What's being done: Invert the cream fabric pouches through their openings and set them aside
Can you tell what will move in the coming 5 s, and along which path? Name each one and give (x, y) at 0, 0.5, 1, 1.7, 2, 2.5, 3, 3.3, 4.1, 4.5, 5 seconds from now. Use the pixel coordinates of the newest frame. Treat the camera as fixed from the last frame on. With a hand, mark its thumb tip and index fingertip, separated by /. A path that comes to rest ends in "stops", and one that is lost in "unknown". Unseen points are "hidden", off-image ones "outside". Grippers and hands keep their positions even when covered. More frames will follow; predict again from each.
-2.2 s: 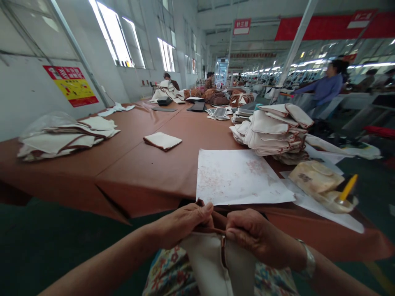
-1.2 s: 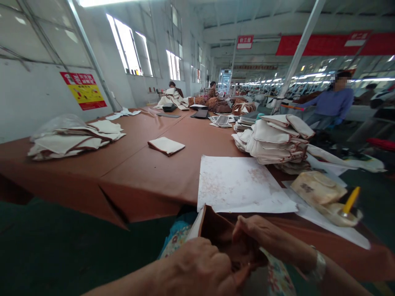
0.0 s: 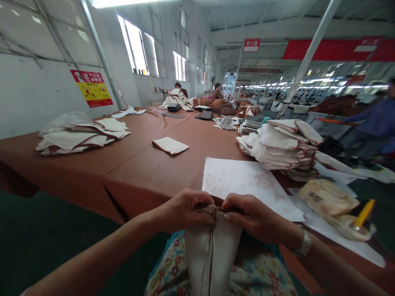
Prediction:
cream fabric pouch with brown trim: (211, 249) (219, 256) (223, 261) (224, 259) (223, 259) (223, 261) (222, 263) (219, 266) (227, 272) (233, 272) (235, 267)
left hand: (216, 225)/(212, 220) (222, 232)/(218, 232) (228, 237)/(223, 240) (230, 233)/(220, 235) (229, 232)/(220, 235) (232, 231)/(220, 235) (222, 235)/(219, 241) (226, 239)/(223, 245) (235, 243)/(227, 249) (236, 250)/(227, 242) (221, 233)/(222, 237)
right hand: (228, 221)/(227, 221) (230, 226)/(226, 230) (233, 235)/(226, 236) (231, 224)/(233, 231) (231, 220)/(231, 231) (228, 229)/(233, 235) (228, 232)/(228, 235) (234, 242)/(225, 245) (236, 242)/(242, 257) (240, 238)/(243, 250) (239, 234)/(229, 239)

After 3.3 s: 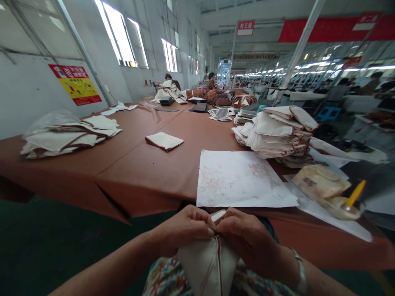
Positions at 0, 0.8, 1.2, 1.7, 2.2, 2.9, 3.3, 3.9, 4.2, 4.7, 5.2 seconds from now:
cream fabric pouch with brown trim: (210, 260) (213, 262) (219, 260) (225, 255) (226, 256) (228, 256) (227, 259) (224, 264) (226, 269) (229, 262) (232, 262)
left hand: (216, 232)/(214, 238) (224, 238)/(217, 243) (226, 243)/(218, 236) (211, 227)/(213, 231) (207, 236)/(207, 241) (205, 225)/(207, 230) (210, 237)/(211, 239) (230, 232)/(207, 247) (231, 250)/(205, 253) (225, 222)/(216, 250) (230, 228)/(217, 250)
right hand: (225, 235)/(216, 239) (226, 236)/(233, 249) (229, 231)/(234, 242) (229, 228)/(220, 232) (229, 227)/(218, 232) (232, 234)/(226, 242) (235, 239)/(231, 245) (237, 250)/(232, 247) (236, 254)/(237, 253) (237, 244)/(240, 248) (238, 232)/(239, 246)

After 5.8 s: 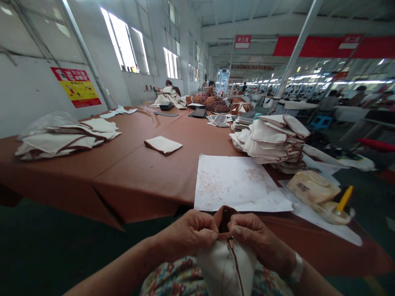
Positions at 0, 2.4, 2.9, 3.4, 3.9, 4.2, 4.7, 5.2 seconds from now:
cream fabric pouch with brown trim: (226, 261) (275, 127) stops
cream fabric pouch with brown trim: (163, 145) (165, 143) (166, 154) (174, 201) (217, 265) (221, 281) (233, 262) (239, 253)
left hand: (221, 239)/(212, 244) (164, 143)/(161, 146) (162, 145)/(162, 146) (171, 179)/(179, 180) (211, 257)/(211, 238) (232, 274)/(230, 250) (239, 244)/(233, 240) (238, 233)/(238, 234)

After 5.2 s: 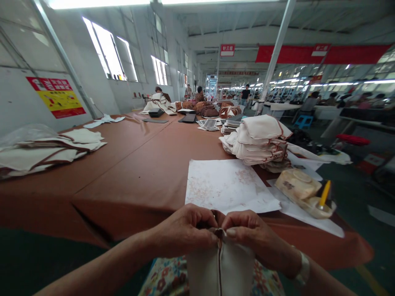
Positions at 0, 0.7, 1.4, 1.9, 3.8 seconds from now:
cream fabric pouch with brown trim: (220, 266) (218, 273) (219, 275) (222, 283) (228, 233)
left hand: (217, 244)/(218, 245) (226, 229)/(214, 248) (228, 230)/(219, 249) (232, 246)/(214, 257) (224, 216)/(210, 229)
right hand: (227, 232)/(227, 240) (226, 251)/(231, 253) (232, 256)/(235, 247) (240, 264)/(239, 268) (241, 232)/(230, 201)

